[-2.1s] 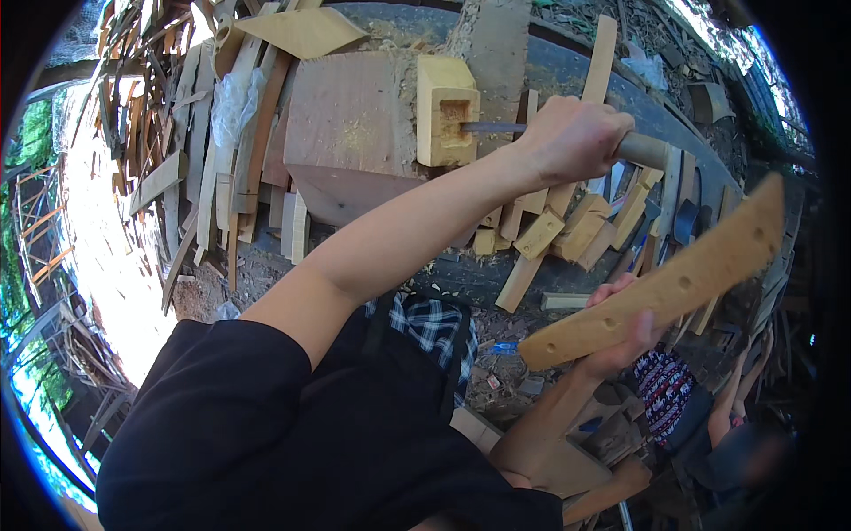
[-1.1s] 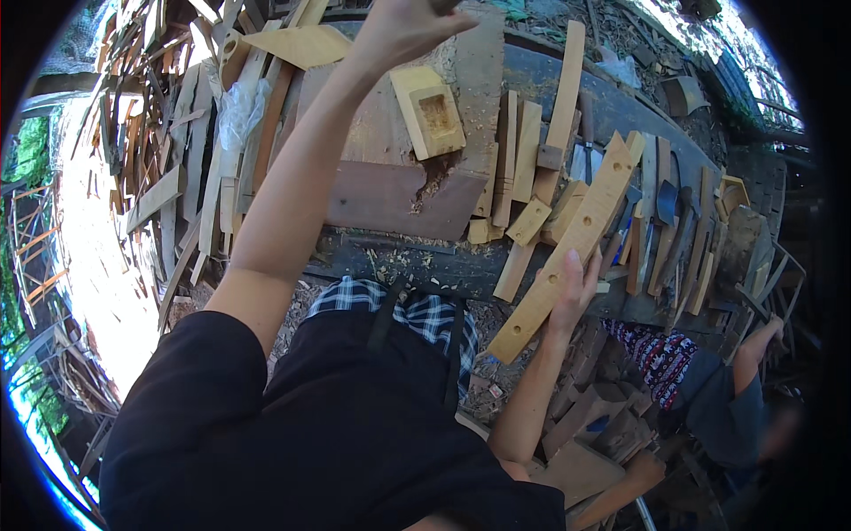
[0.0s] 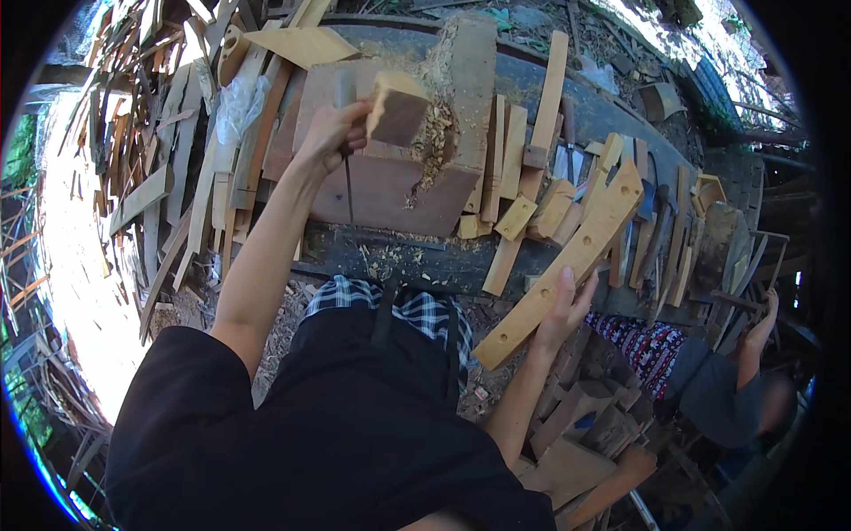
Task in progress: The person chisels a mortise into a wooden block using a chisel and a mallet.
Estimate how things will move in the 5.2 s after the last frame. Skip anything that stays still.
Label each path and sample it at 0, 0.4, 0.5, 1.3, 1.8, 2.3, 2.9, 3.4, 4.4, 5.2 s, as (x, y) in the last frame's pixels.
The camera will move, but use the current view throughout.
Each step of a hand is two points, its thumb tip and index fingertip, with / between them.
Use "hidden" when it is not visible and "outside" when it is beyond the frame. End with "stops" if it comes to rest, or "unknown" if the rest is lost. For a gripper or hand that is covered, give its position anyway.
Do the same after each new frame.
wooden-handled chisel: (347, 146) (404, 111) (396, 115) (383, 47) (448, 68) (463, 76) (480, 48) (487, 52) (391, 51) (506, 180)
curved wooden plank with holes (mallet): (569, 269) (575, 272) (575, 271) (584, 246) (584, 246) (579, 241) (623, 61) (616, 33) (614, 139) (611, 213)
yellow wooden block with mortise: (398, 109) (448, 110) (442, 111) stops
left hand: (372, 100)/(377, 102) (432, 118)/(448, 80) (431, 119)/(440, 83) outside outside/(454, 10) (522, 5)/(496, 8) outside/(507, 20) (509, 2)/(511, 30) (412, 3)/(397, 30) (535, 225)/(536, 202)
right hand: (572, 270)/(582, 255) (579, 273)/(586, 261) (580, 273)/(588, 262) (589, 250)/(593, 236) (585, 251)/(595, 236) (578, 250)/(589, 232) (606, 11)/(596, 31) outside/(586, 19) (623, 127)/(605, 137) (619, 211)/(603, 207)

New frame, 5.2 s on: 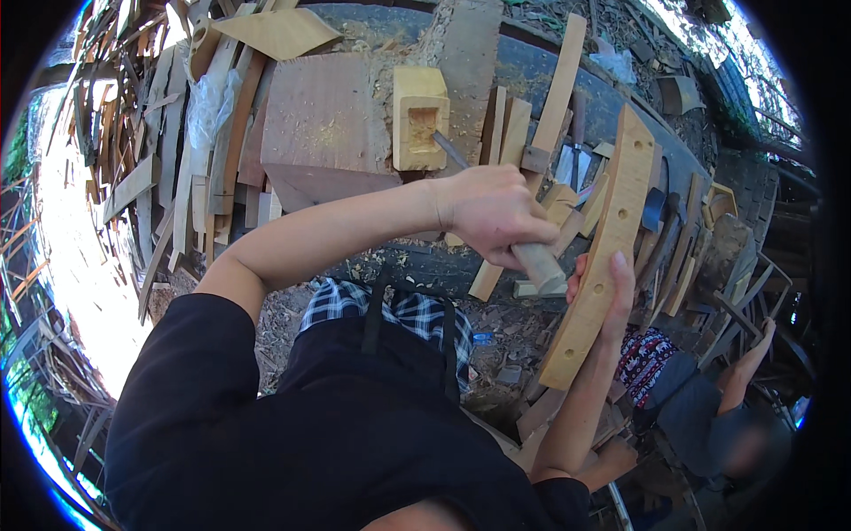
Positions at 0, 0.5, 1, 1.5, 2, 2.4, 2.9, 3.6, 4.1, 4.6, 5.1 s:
wooden-handled chisel: (493, 208) (505, 186) (526, 157) (498, 135) (450, 66) (513, 168) (512, 163) (510, 152) (423, 74) (368, 139) (363, 132)
curved wooden plank with holes (mallet): (610, 250) (594, 264) (596, 263) (576, 242) (590, 273) (585, 268) (598, 282) (564, 260) (570, 277) (559, 261) (563, 271)
left hand: (521, 262)/(525, 238) (549, 220)/(548, 199) (570, 180)/(572, 165) (546, 165)/(548, 152) (550, 29)/(501, 47) (544, 186)/(550, 175) (540, 190)/(542, 181) (540, 183)/(544, 172) (497, 47)/(473, 63) (413, 127)/(400, 110) (416, 105)/(388, 99)
right hand: (619, 252)/(603, 240) (602, 272)/(589, 255) (601, 306)/(595, 268) (591, 265)/(580, 244) (593, 289)/(591, 262) (584, 287)/(588, 252) (599, 303)/(607, 270) (574, 276)/(549, 260) (577, 280)/(573, 257) (562, 271)/(566, 252) (562, 281)/(582, 262)

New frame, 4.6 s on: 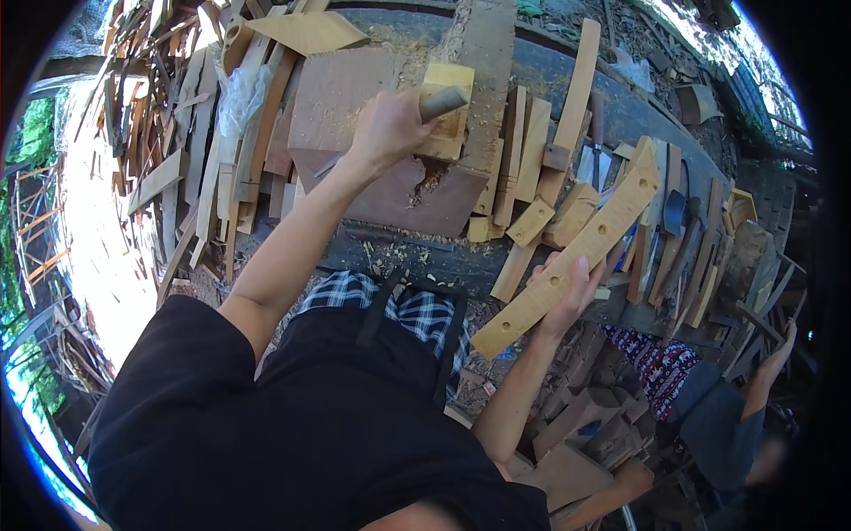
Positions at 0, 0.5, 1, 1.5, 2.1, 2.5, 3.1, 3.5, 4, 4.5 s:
wooden-handled chisel: (392, 129) (387, 117) (453, 34) (454, 56) (443, 66) (462, 68) (526, 102) (544, 115) (365, 38) (430, 22)
curved wooden plank with holes (mallet): (581, 252) (586, 263) (597, 272) (605, 278) (636, 279) (632, 279) (683, 272) (639, 205) (618, 218) (618, 243)
left hand: (435, 117)/(423, 103) (437, 92)/(411, 87) outside/(486, 9) (500, 15)/(479, 48) (478, 31)/(461, 52) (517, 45)/(501, 58) (578, 108)/(560, 91) (588, 130)/(582, 110) outside/(367, 11) outside
right hand: (585, 260)/(588, 244) (584, 271)/(605, 255) (595, 282)/(616, 265) (606, 285)/(631, 270) (625, 295)/(653, 270) (621, 299)/(655, 273) (622, 306)/(658, 228) (630, 261)/(651, 211) (611, 244)/(630, 208) (612, 257)/(636, 236)

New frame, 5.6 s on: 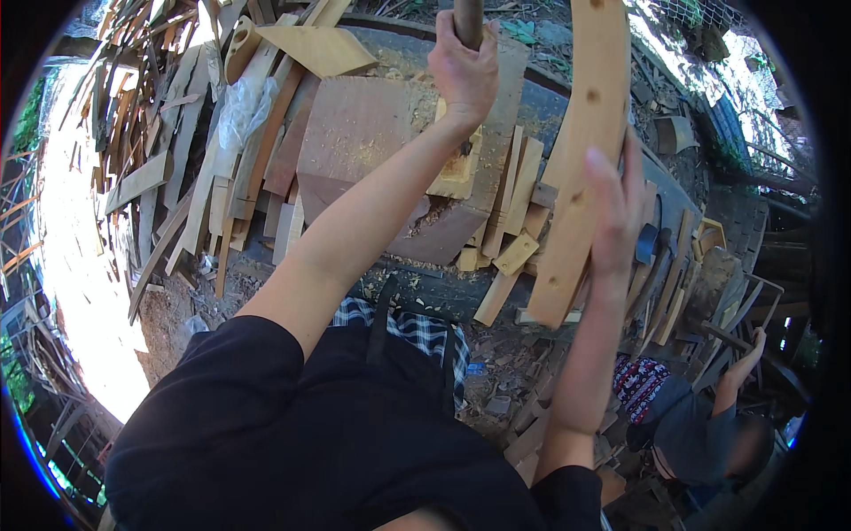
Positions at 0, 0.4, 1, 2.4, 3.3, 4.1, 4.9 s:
wooden-handled chisel: (467, 66) (491, 74) (498, 82) (427, 155) (479, 86) (484, 88) (484, 93)
curved wooden plank with holes (mallet): (589, 143) (610, 33) (638, 25) (605, 191) (640, 131) (637, 52) (623, 96)
left hand: (498, 22)/(468, 26) (518, 42)/(496, 31) (524, 52)/(503, 41) (476, 134)/(453, 140) (515, 45)/(497, 52) (517, 61)/(500, 62) (520, 62)/(505, 72)
right hand: (604, 145)/(612, 113) outside outside (615, 163)/(602, 158) (644, 72)/(625, 51) outside/(571, 13) (562, 38)/(552, 27)

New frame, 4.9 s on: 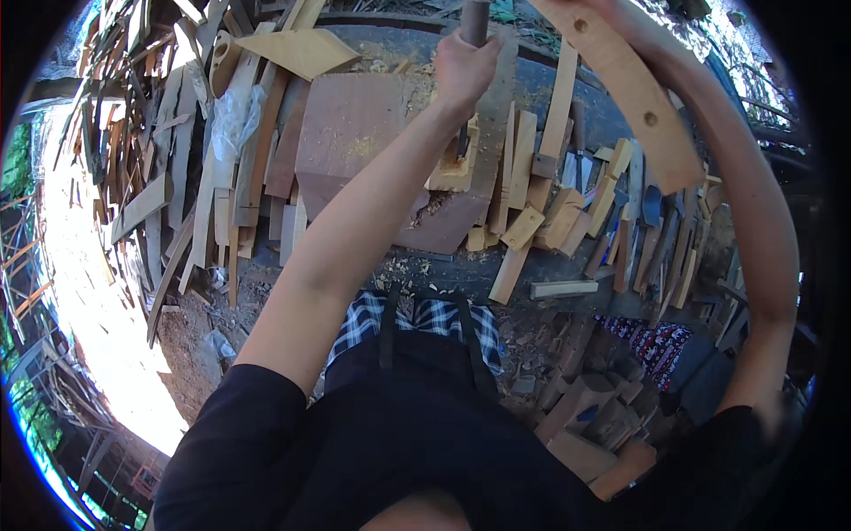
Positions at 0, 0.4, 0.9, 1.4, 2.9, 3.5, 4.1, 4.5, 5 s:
wooden-handled chisel: (468, 72) (431, 148) (459, 85) (440, 226) (499, 171) (526, 233) (525, 195) (524, 170) (537, 192)
curved wooden plank with holes (mallet): (605, 56) (524, 175) (506, 133) (495, 108) (561, 215) (570, 257) (573, 256) (684, 265) (694, 308)
left hand: (500, 36)/(486, 48) (488, 120)/(472, 136) (494, 57)/(481, 62) (476, 225)/(453, 225) (549, 207)/(533, 159) (572, 265)/(553, 247) (572, 210)/(555, 196) (557, 183)/(560, 161) (574, 210)/(577, 192)
right hand: (534, 5)/outside (519, 141)/(526, 115) (465, 126)/(502, 70) (461, 109)/(507, 71) (545, 208)/(572, 190) (560, 256)/(579, 239) (568, 254)/(585, 235) (655, 282)/(677, 252) (602, 316)/(635, 268)

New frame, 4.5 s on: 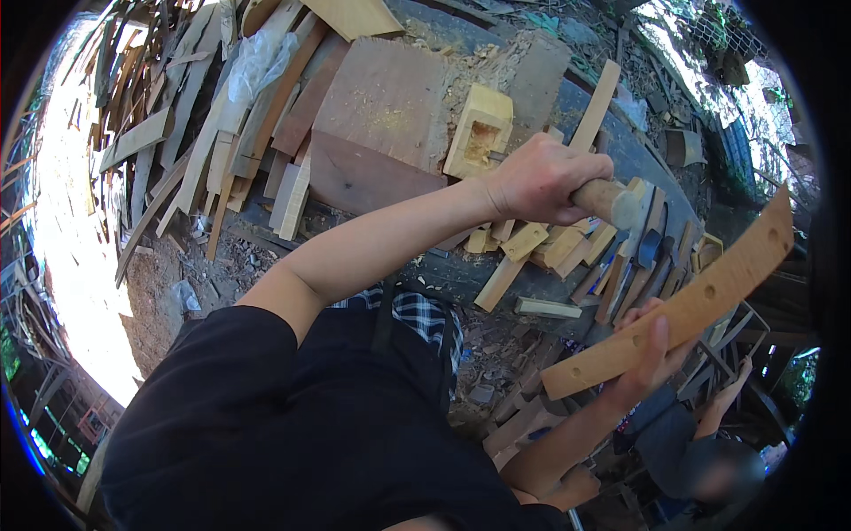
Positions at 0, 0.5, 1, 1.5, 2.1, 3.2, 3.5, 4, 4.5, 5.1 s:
wooden-handled chisel: (558, 183) (562, 208) (493, 63) (534, 167) (554, 228) (565, 189) (472, 78) (419, 111) (440, 135) (437, 135)
curved wooden plank with holes (mallet): (685, 312) (691, 354) (636, 315) (623, 319) (625, 315) (622, 279) (617, 273) (550, 231) (527, 206) (527, 206)
left hand: (586, 204)/(598, 184) (594, 235)/(603, 218) (546, 42)/(523, 62) (602, 174)/(571, 174) (598, 254)/(578, 244) (596, 206)/(603, 189) (511, 34)/(499, 53) (471, 111)/(448, 97) (471, 132)/(462, 117) (471, 132)/(466, 114)
right hand: (657, 322)/(680, 298) (605, 344)/(640, 304) (597, 344)/(640, 323) (584, 345)/(625, 321) (588, 341)/(626, 317) (593, 324)/(627, 295) (589, 301)/(623, 283) (543, 225)/(571, 217) (489, 152)/(493, 142) (493, 166)/(493, 155)

